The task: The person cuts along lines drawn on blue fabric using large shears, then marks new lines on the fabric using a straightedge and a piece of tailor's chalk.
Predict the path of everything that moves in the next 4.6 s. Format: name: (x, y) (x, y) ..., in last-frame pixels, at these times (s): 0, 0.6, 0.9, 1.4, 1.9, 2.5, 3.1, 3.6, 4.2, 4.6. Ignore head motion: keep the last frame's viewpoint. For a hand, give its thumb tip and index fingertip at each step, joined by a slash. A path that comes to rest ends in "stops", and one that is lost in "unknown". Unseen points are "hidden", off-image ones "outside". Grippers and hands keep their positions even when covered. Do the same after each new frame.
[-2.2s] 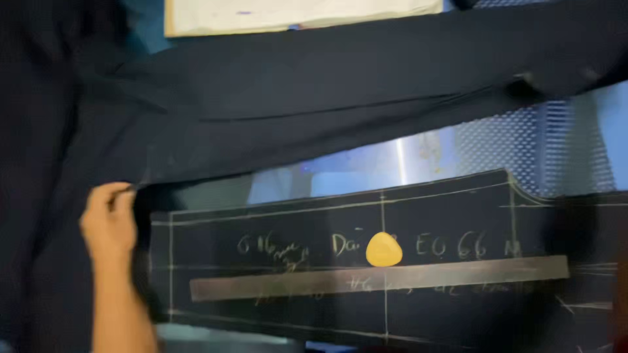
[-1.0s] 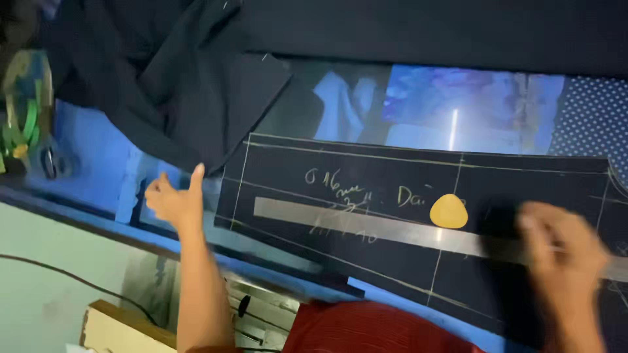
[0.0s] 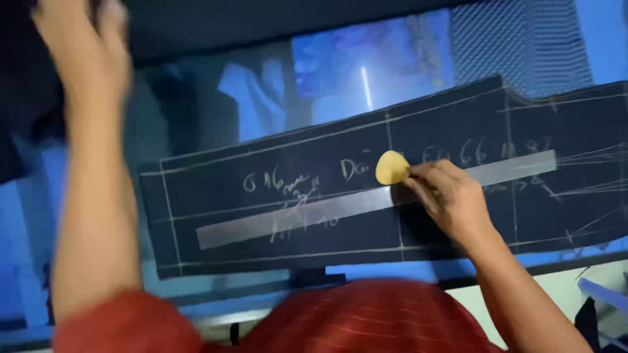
large unmarked navy fabric: (196, 24) (227, 2) stops
yellow tailor's chalk: (392, 168) (413, 183) (501, 207) (604, 206) outside outside outside outside outside (569, 91)
long translucent ruler: (381, 199) (371, 205) (380, 228) (432, 164) (458, 181) (436, 156) (450, 144) (443, 145) (444, 130) (432, 129)
left hand: (124, 1)/outside (343, 223)/(330, 199) (353, 250)/(355, 216) (401, 191)/(403, 182) (434, 187)/(430, 182) (419, 164)/(411, 165) (439, 147)/(427, 150) (431, 148)/(422, 151) (445, 129)/(417, 139) (441, 126)/(421, 132)
right hand: (407, 182)/(409, 174) (409, 196)/(417, 183) (503, 219)/(507, 208) (624, 208)/(618, 209) outside outside outside outside outside (589, 91)/(588, 78)

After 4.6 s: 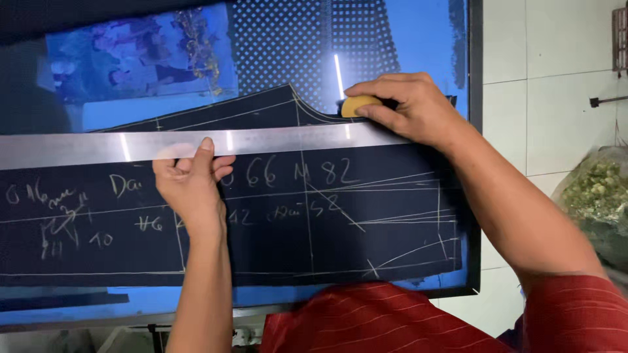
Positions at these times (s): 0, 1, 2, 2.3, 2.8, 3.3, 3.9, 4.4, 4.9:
yellow tailor's chalk: (360, 107) (293, 80) (171, 108) (160, 110) (90, 124) (19, 136) outside outside outside
long translucent ruler: (196, 144) (120, 165) (81, 166) (13, 177) outside outside outside outside outside
left hand: (207, 142)/(189, 147) (83, 175)/(75, 180) (59, 170)/(46, 167) outside outside outside outside outside outside
right hand: (359, 111)/(350, 96) (292, 81)/(277, 70) (175, 114)/(158, 102) (160, 117)/(150, 101) (97, 131)/(76, 115) (27, 144)/(6, 130) outside outside outside

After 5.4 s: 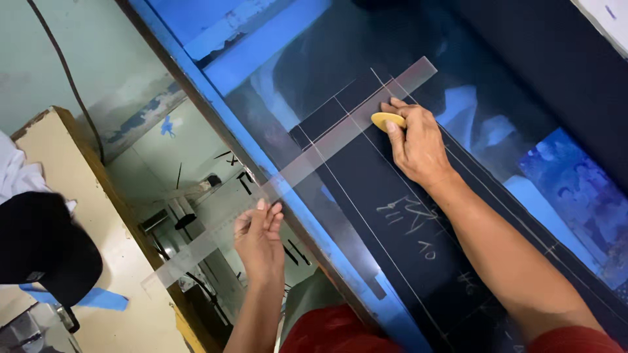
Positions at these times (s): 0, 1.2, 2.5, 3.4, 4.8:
yellow tailor's chalk: (388, 122) (394, 87) (367, 97) (292, 141) (532, 288)
long translucent ruler: (286, 177) (289, 174) (291, 171) (291, 171) (364, 133)
left hand: (262, 204)/(256, 214) (362, 179)/(332, 147) (364, 150)/(343, 137) (357, 159)/(351, 151) (334, 168)/(360, 140)
right hand: (385, 123)/(393, 120) (390, 93)/(400, 90) (355, 112)/(357, 109) (294, 143)/(281, 139) (536, 297)/(530, 284)

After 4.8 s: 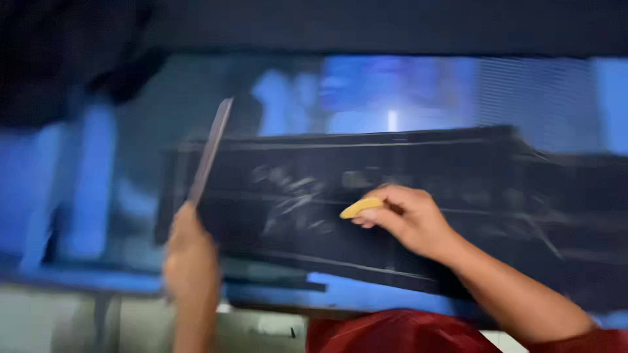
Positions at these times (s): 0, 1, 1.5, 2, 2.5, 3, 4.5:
yellow tailor's chalk: (361, 208) (614, 335) outside outside outside (575, 323) (443, 297)
long translucent ruler: (194, 194) outside (578, 295) (574, 304) (560, 298) (545, 294) (344, 259)
left hand: (200, 236)/(194, 203) outside (592, 293)/(624, 282) (582, 300)/(609, 289) (566, 297)/(594, 288) (549, 294)/(581, 288) (347, 258)/(373, 254)
right hand: (366, 213)/(361, 205) (617, 346)/(608, 338) outside outside outside (574, 322)/(589, 323) (446, 297)/(459, 298)

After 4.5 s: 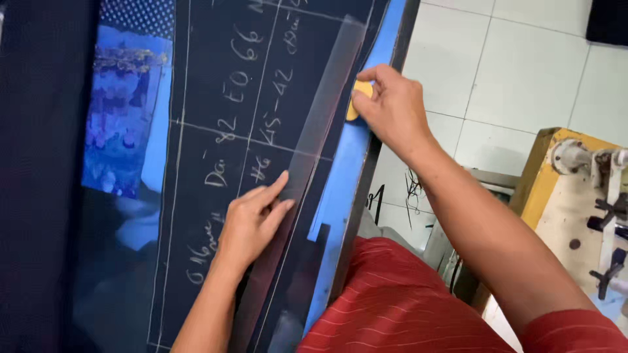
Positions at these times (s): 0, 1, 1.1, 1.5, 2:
yellow tailor's chalk: (358, 99) (297, 273) (298, 273) (297, 281) outside
long translucent ruler: (289, 206) (263, 290) (255, 309) outside outside
left hand: (291, 202)/(290, 173) (269, 281)/(265, 253) (263, 299)/(258, 272) outside/(238, 347) outside/(236, 349)
right hand: (357, 96)/(361, 81) (298, 270)/(299, 257) (299, 275)/(297, 258) (297, 281)/(296, 270) outside/(268, 351)

